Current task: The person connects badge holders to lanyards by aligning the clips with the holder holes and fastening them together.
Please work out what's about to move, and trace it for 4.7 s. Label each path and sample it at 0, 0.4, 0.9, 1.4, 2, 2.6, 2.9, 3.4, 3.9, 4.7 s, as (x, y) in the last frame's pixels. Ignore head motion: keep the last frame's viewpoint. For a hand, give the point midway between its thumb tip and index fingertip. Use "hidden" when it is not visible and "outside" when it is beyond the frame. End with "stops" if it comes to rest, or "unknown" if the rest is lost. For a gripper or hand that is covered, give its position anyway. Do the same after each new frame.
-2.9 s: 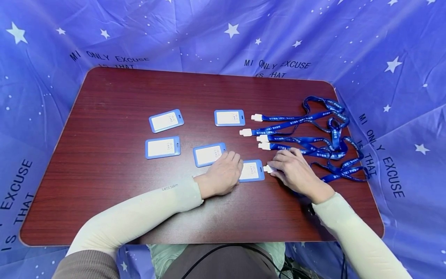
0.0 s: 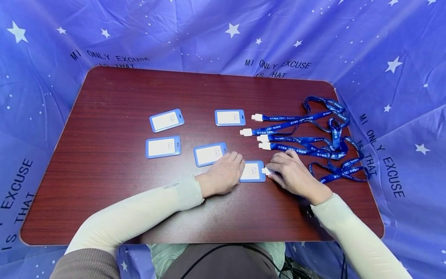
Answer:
left hand: (246, 172) (246, 172) (249, 171) (244, 166) (234, 163) (223, 157) (218, 156) (212, 157) stops
right hand: (272, 172) (272, 173) (272, 173) (271, 172) (271, 170) (271, 167) (271, 165) (271, 164) (274, 159) (275, 151)

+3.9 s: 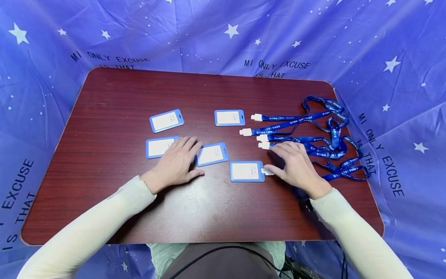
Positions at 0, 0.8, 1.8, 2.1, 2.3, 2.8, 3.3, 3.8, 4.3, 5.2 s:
right hand: (274, 159) (275, 151) (272, 147) (272, 147) (272, 148) (272, 148) (270, 150) (268, 150) stops

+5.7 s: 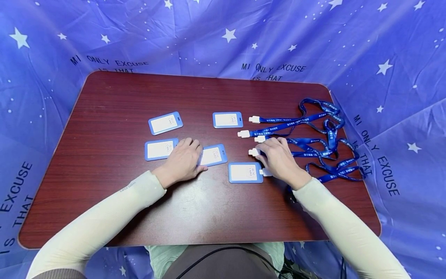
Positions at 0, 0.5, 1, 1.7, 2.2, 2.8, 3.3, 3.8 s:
blue lanyard with white clip: (308, 154) (305, 154) (303, 154) (300, 154) (299, 154) (297, 154) (295, 154) (292, 155)
right hand: (262, 152) (259, 153) (256, 153) (252, 154) (251, 154) (249, 154) (247, 155) (244, 155)

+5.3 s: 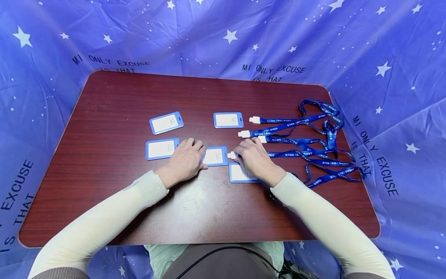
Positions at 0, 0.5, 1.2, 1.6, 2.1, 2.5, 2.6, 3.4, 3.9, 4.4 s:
left hand: (211, 159) (211, 159) (211, 160) (211, 159) (212, 157) (212, 156) (213, 156) (207, 155) (202, 155) (197, 153)
right hand: (240, 155) (239, 155) (239, 156) (239, 155) (238, 154) (239, 154) (240, 154) (243, 152) (246, 153) (250, 150)

